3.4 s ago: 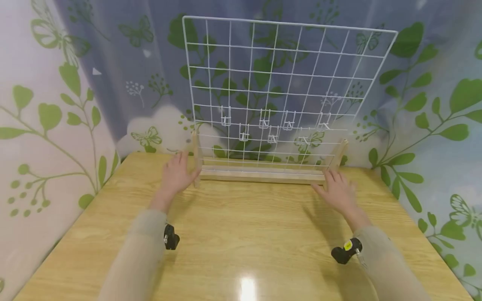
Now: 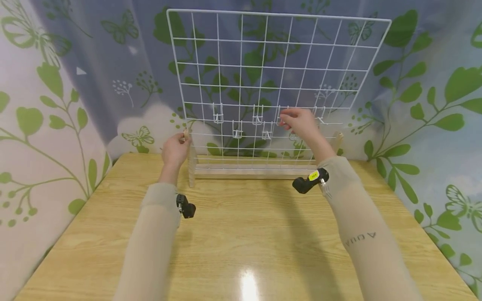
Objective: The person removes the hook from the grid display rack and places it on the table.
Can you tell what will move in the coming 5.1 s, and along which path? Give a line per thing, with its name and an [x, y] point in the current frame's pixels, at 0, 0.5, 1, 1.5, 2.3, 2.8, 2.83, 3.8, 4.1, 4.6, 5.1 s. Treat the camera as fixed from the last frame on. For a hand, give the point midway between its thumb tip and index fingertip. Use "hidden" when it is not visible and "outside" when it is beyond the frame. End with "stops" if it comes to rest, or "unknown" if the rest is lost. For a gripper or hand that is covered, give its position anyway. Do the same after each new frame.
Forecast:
white wire hook: [282, 118] [281, 117] [282, 113] [279, 129] [253, 188] [242, 209] [241, 211] [235, 226] [232, 233] stops
right hand: [279, 116] [278, 118] [280, 116] [277, 132] [255, 189] [243, 209] [242, 210] [236, 218] [236, 217] [256, 188] [275, 173]

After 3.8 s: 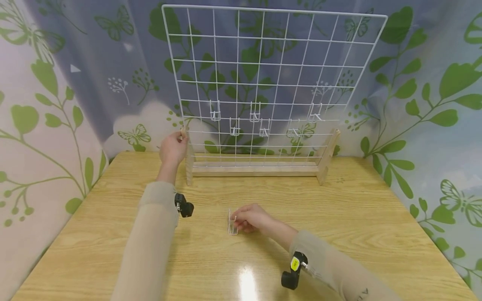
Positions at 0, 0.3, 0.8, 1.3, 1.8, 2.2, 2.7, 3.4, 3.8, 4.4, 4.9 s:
white wire hook: [293, 131] [293, 131] [293, 131] [293, 131] [293, 131] [293, 131] [293, 131] [294, 130] [296, 127] [285, 141] [270, 171]
right hand: [234, 215] [234, 215] [254, 185] [273, 170] [293, 148] [302, 134] [297, 131] [290, 128] [291, 127] [281, 141] [269, 170]

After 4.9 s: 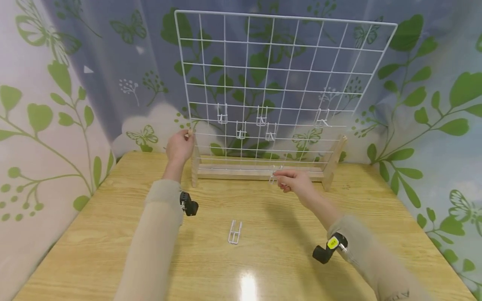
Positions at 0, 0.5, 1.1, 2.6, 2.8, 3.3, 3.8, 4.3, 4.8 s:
white wire hook: [276, 175] [267, 204] [260, 229] [254, 237] stops
right hand: [274, 174] [266, 202] [260, 224] [266, 203] [275, 189] [294, 165] [310, 150] [325, 133] [328, 120]

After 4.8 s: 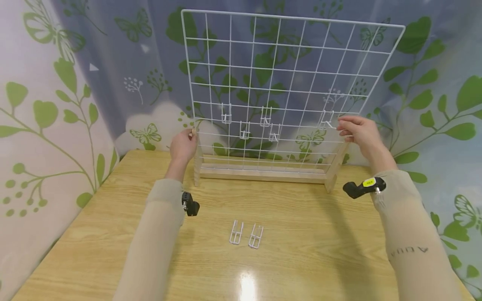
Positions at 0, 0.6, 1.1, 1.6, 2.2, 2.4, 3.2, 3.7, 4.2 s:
white wire hook: [327, 120] [328, 121] [327, 120] [328, 117] [319, 133] [310, 144] [288, 194] [280, 224] [279, 235]
right hand: [333, 121] [325, 120] [320, 120] [320, 119] [313, 135] [305, 148] [285, 193] [279, 219] [279, 229]

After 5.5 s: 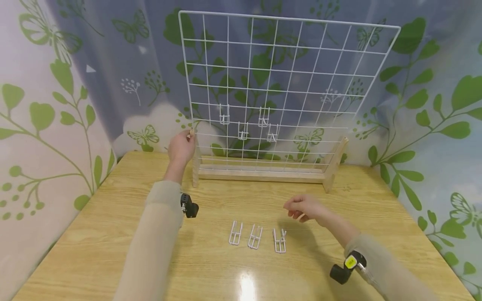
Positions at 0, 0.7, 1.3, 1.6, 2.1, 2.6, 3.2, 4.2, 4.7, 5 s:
white wire hook: [273, 134] [273, 134] [273, 134] [273, 134] [273, 134] [273, 134] [272, 136] [278, 146] [293, 169] [299, 188]
right hand: [283, 204] [286, 164] [285, 147] [284, 138] [281, 131] [273, 134] [268, 135] [275, 147] [290, 170] [296, 188]

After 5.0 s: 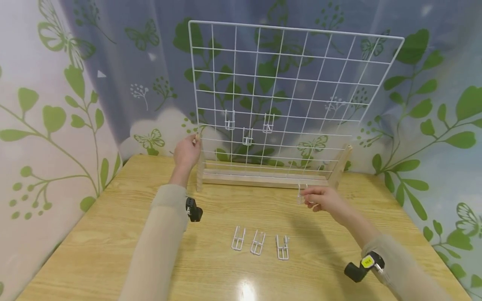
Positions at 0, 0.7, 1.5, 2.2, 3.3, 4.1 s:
white wire hook: [303, 194] [308, 230] [303, 242] [300, 248] stops
right hand: [299, 193] [306, 227] [300, 235] [300, 235] [305, 178] [289, 132]

